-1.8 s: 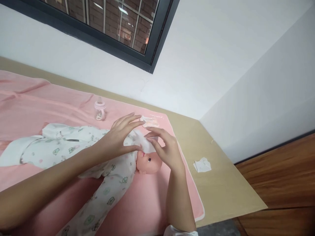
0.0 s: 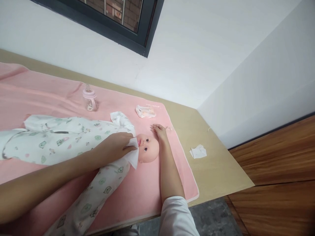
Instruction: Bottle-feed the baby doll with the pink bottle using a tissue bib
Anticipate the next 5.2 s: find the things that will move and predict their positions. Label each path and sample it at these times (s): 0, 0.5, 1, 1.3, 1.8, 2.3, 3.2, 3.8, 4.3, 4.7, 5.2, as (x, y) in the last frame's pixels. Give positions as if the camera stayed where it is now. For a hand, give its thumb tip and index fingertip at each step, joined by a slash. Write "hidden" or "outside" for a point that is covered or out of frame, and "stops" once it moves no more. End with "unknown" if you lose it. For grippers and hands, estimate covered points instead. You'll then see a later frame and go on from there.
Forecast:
white tissue: (132, 151) (132, 149) (132, 147) (132, 144) (134, 143) (135, 144) (135, 145) (135, 145) (135, 142) (130, 142) (131, 143)
left hand: (132, 144)/(127, 149) (131, 142)/(126, 147) (130, 139)/(127, 145) (128, 138)/(128, 144) (120, 138)/(132, 142) (119, 137)/(131, 141) (122, 141)/(135, 146) (122, 138)/(134, 142) (120, 136)/(134, 138) (124, 139)/(133, 146) (127, 141)/(134, 147)

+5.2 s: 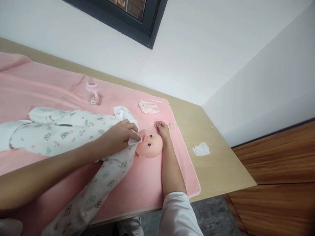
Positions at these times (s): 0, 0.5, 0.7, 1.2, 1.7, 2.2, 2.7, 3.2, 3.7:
white tissue: (135, 138) (133, 135) (134, 133) (136, 133) (136, 138) (137, 140) (137, 138) (121, 123) (121, 120)
left hand: (131, 136)/(138, 143) (126, 133)/(136, 138) (124, 132)/(137, 136) (126, 131)/(137, 135) (126, 132)/(138, 138) (129, 134)/(139, 141) (126, 132)/(140, 136) (114, 118)/(127, 120) (105, 111)/(115, 118)
right hand: (156, 123)/(155, 122) (156, 123)/(155, 123) (156, 123)/(156, 123) (156, 123)/(156, 123) (156, 123)/(155, 123) (156, 123)/(156, 123) (156, 123)/(155, 122) (156, 118)/(155, 117) (115, 126)/(115, 117)

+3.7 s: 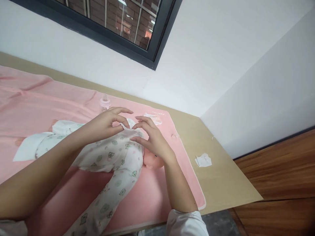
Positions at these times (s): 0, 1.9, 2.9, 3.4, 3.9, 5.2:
white tissue: (129, 132) (153, 117) stops
pink baby bottle with handles: (105, 104) (105, 104) hidden hidden (126, 117) (130, 133)
clear bottle cap: (174, 137) hidden (175, 137) (175, 137) (179, 129) (141, 121)
left hand: (121, 125)/(128, 131) (84, 93)/(87, 91) unknown

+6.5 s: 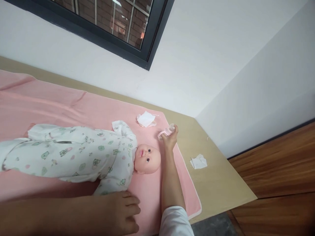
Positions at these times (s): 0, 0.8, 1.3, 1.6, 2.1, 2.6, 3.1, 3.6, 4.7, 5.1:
right hand: (163, 133)/(174, 125) (167, 134)/(178, 127) (170, 137)/(181, 130) (174, 138)/(177, 133) (160, 136)/(159, 128) (152, 138)/(151, 132) stops

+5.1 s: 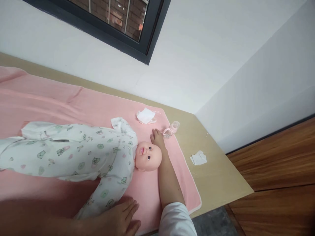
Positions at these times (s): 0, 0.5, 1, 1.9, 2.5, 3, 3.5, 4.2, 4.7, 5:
pink baby bottle with handles: (170, 130) (170, 130) (170, 130) (170, 129) (167, 120) (119, 138) (118, 140) (115, 144) stops
clear bottle cap: (176, 125) (176, 125) (176, 125) (175, 125) (177, 115) (134, 132) (132, 132) (131, 138) (130, 140) (131, 141)
left hand: (130, 224)/(141, 220) (130, 224)/(142, 220) (131, 225)/(141, 220) outside/(144, 227) (120, 164)/(133, 164) (119, 146)/(122, 128) (122, 148)/(125, 135) (112, 150)/(123, 140) (106, 149)/(123, 138) (104, 148)/(124, 138)
right hand: (152, 134)/(152, 129) (152, 134)/(152, 129) (152, 134)/(151, 128) (170, 127)/(181, 122) (168, 121)/(176, 109) (114, 152)/(129, 122) (117, 147)/(132, 119) (118, 152)/(128, 126) (119, 153)/(125, 129) (121, 154)/(126, 131)

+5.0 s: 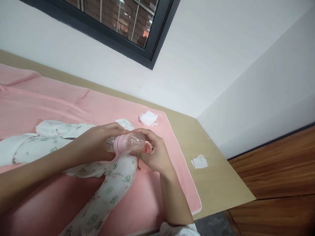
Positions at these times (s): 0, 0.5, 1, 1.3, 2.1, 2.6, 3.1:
pink baby bottle with handles: (120, 144) (118, 138) (98, 107) (91, 100) (91, 111) stops
clear bottle cap: (136, 141) (137, 136) (170, 132) (169, 138) stops
left hand: (111, 147)/(129, 138) (115, 139)/(129, 130) (105, 114)/(100, 98) (102, 106)/(94, 87) (91, 114)/(89, 103) (91, 113)/(88, 98) unknown
right hand: (127, 152)/(132, 131) (129, 145)/(137, 124) (169, 132)/(174, 125) (167, 136)/(174, 133) (169, 134)/(174, 134) stops

